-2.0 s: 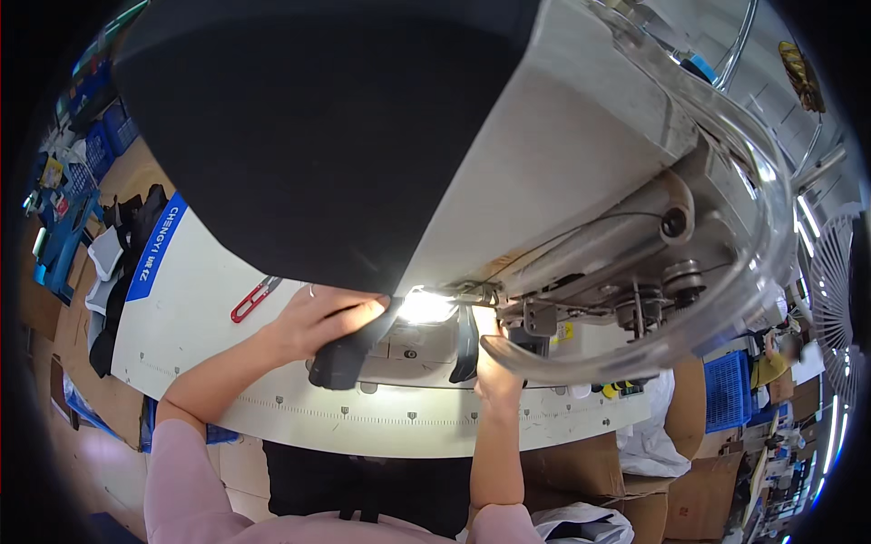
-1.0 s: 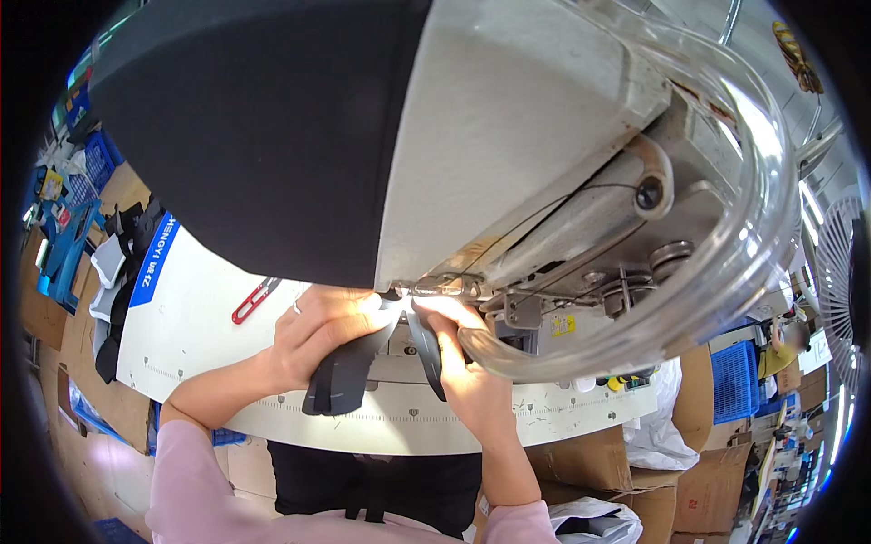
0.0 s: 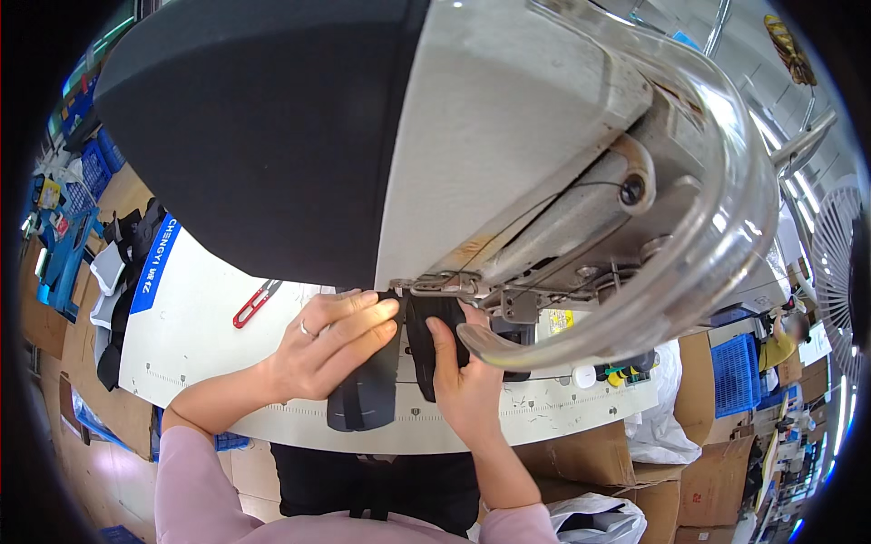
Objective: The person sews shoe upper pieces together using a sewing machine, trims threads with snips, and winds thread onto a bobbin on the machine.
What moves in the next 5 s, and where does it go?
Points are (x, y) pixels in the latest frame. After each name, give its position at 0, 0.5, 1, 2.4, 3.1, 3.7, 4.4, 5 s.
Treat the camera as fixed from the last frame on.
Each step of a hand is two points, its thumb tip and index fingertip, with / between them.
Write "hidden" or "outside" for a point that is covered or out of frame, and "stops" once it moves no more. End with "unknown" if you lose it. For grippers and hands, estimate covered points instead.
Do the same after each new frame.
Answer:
black shoe upper with grey lining: (392, 360) (389, 335) (357, 325) (386, 360) (383, 353) (391, 363) (397, 347) (406, 337)
left hand: (366, 352)/(382, 329) (368, 350)/(374, 320) (354, 332)/(361, 309) (368, 344)/(381, 317) (370, 348)/(382, 319) (370, 364)/(385, 338) (376, 357)/(386, 328) (363, 344)/(380, 324)
right hand: (426, 339)/(438, 312) (409, 326)/(431, 333) (426, 348)/(418, 313) (408, 314)/(432, 295) (412, 325)/(437, 299) (411, 332)/(433, 306) (417, 325)/(424, 319) (419, 324)/(420, 337)

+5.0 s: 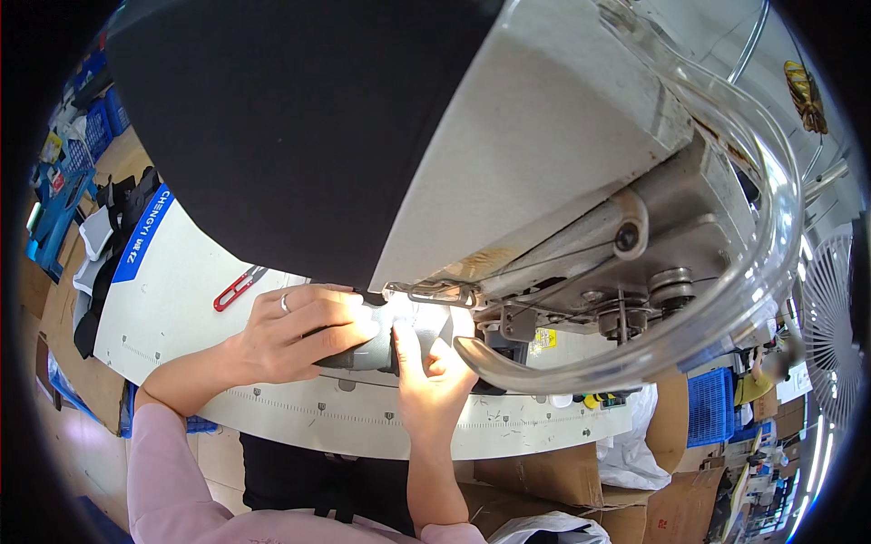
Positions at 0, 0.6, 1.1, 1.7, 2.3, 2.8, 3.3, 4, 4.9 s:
black shoe upper with grey lining: (388, 340) (385, 323) (388, 314) (385, 305) (387, 300) (349, 274) (250, 363) (271, 378) (341, 376)
left hand: (344, 342)/(364, 324) (333, 316)/(364, 311) (352, 336)/(364, 331) (351, 316)/(367, 316) (356, 301)/(364, 295) (320, 257)/(336, 226) (210, 350)/(233, 293) (156, 334)/(187, 300) (336, 328)/(326, 323)
right hand: (402, 328)/(402, 341) (399, 336)/(411, 323) (406, 335)/(418, 335) (403, 326)/(408, 315) (402, 325)/(415, 315) (386, 335)/(406, 318) (263, 399)/(276, 373) (357, 336)/(350, 331) (409, 339)/(411, 320)

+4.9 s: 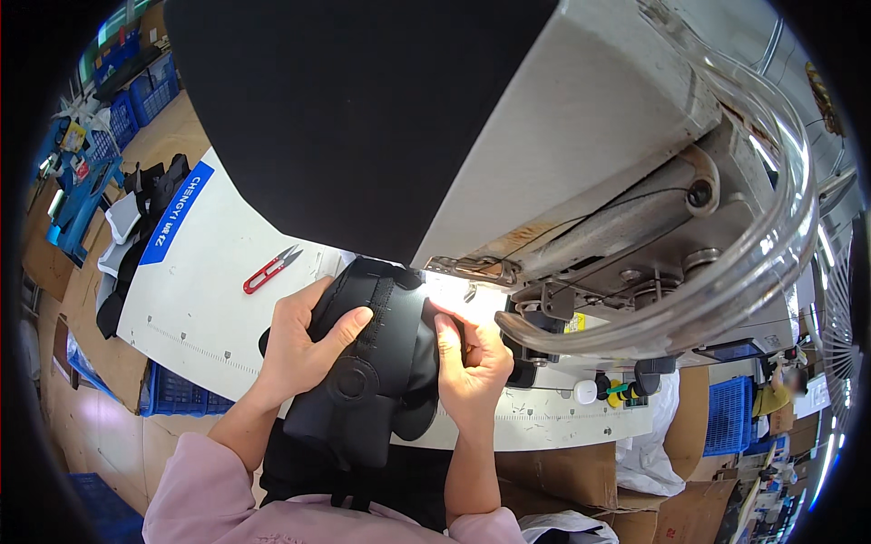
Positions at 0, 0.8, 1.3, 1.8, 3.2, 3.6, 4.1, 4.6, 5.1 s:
black shoe upper with grey lining: (370, 360) (371, 359) (376, 355) (385, 353) (403, 344) (408, 350) stops
left hand: (369, 311)/(358, 307) (371, 304)/(367, 295) (374, 314)/(358, 267) (334, 452)/(393, 427) (332, 404)/(399, 373) (333, 404)/(395, 379) (334, 379)/(395, 354) (346, 361)/(400, 346) (337, 351)/(388, 327)
right hand: (440, 327)/(443, 308) (440, 322)/(438, 299) (450, 322)/(450, 300) (457, 337)/(438, 323) (452, 344)/(442, 337) (456, 350)/(426, 341) (465, 337)/(442, 324) (442, 348)/(486, 304) (443, 342)/(432, 324)

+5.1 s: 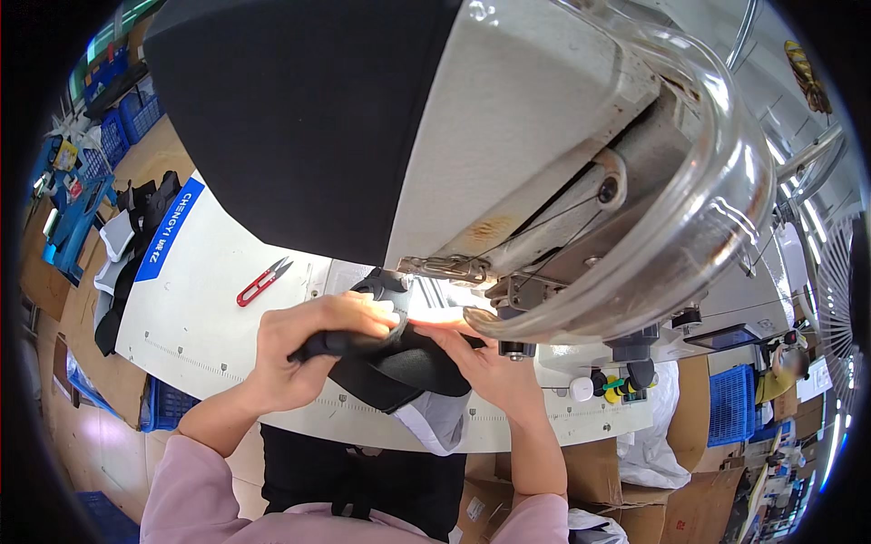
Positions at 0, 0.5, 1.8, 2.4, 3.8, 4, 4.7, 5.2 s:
black shoe upper with grey lining: (401, 354) (400, 352) (422, 339) (425, 329) (359, 278) (378, 305) stops
left hand: (328, 358)/(375, 331) (322, 362)/(379, 344) (336, 341)/(391, 321) (340, 332)/(389, 308) (340, 267)/(353, 249) (359, 325)/(378, 310) (359, 333)/(375, 329) (357, 333)/(373, 325)
right hand: (433, 345)/(421, 328) (428, 338)/(430, 320) (475, 306)/(483, 280) (487, 305)/(498, 282) (478, 275)/(481, 259) (470, 270)/(474, 257) (455, 289)/(458, 278) (457, 289)/(461, 282)

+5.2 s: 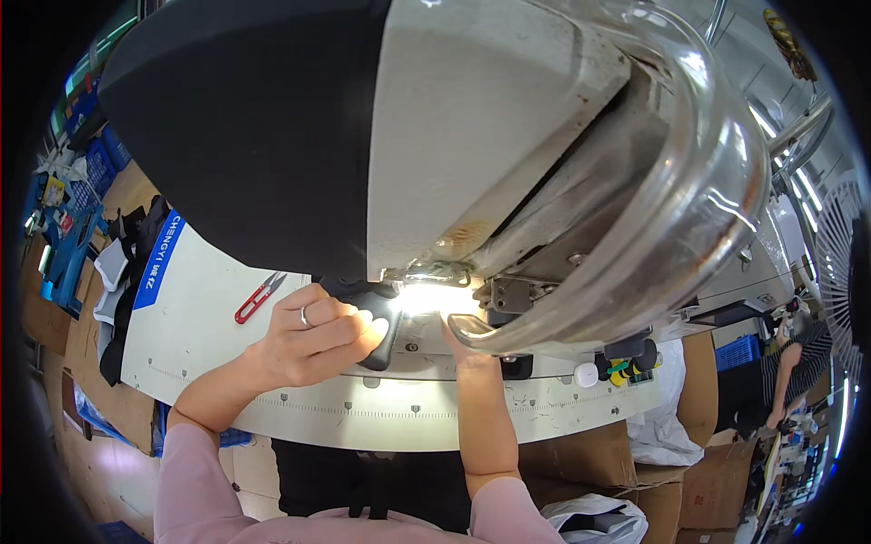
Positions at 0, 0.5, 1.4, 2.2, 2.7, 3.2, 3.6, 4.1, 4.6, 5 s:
black shoe upper with grey lining: (376, 316) (379, 315) (348, 284) (289, 399) (370, 371) (369, 373) (358, 371) (362, 355) (367, 348) (317, 367)
left hand: (355, 341)/(370, 332) (360, 308)/(368, 315) (327, 266)/(332, 239) (273, 312)/(294, 275) (365, 265)/(372, 249) (362, 265)/(365, 257) (359, 252)/(363, 243) (352, 244)/(359, 235) (347, 237)/(355, 228) (305, 247)/(308, 226)
right hand: (453, 286)/(456, 278) (453, 282)/(455, 277) (464, 264)/(466, 265) (289, 416)/(310, 386) (398, 325)/(399, 328) (394, 325)/(396, 330) (392, 323)/(395, 325) (409, 315)/(405, 309) (427, 329)/(422, 362) (433, 326)/(443, 310)

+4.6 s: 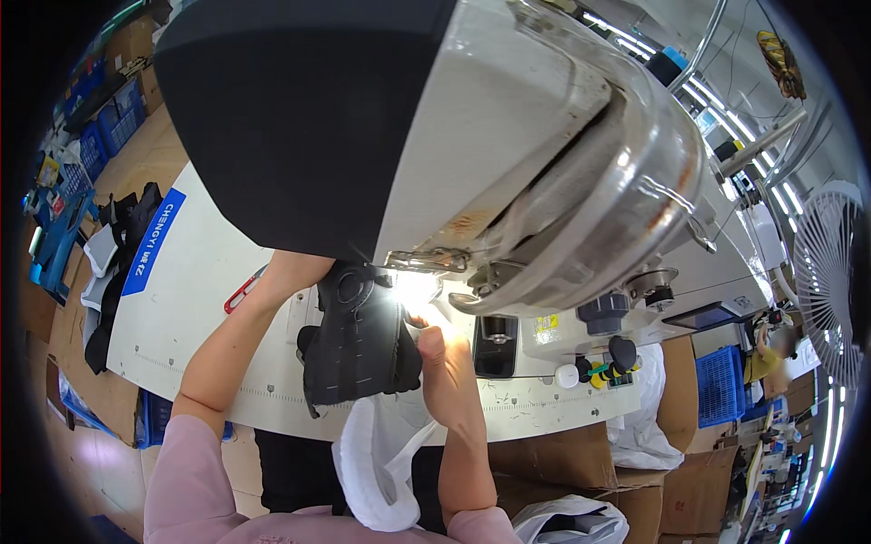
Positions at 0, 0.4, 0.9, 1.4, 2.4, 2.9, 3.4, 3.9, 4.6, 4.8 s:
black shoe upper with grey lining: (357, 340) (307, 358) (139, 157) (188, 243) stops
bobbin of black thread: (659, 296) (659, 296) (659, 296) (659, 296) (659, 296) (659, 296) (648, 315) (340, 382) (354, 496) (363, 519)
empty gold bobbin: hidden hidden hidden hidden hidden hidden (403, 393) (414, 431) stops
left hand: (340, 232)/(349, 223) (299, 239)/(303, 219) (109, 231)/(100, 217) (183, 297)/(166, 281) (280, 350)/(279, 332) (371, 389)/(367, 371) (396, 397)/(400, 365) (362, 381)/(354, 382) (350, 527)/(361, 489) outside/(372, 512)
right hand: (416, 321)/(409, 355) (421, 320)/(431, 306) (466, 301)/(484, 281) (408, 305)/(402, 295) (414, 310)/(415, 301) (404, 366)/(410, 349) (613, 322)/(642, 312) (407, 399)/(420, 372) (392, 394)/(387, 368) (383, 396)/(375, 372)

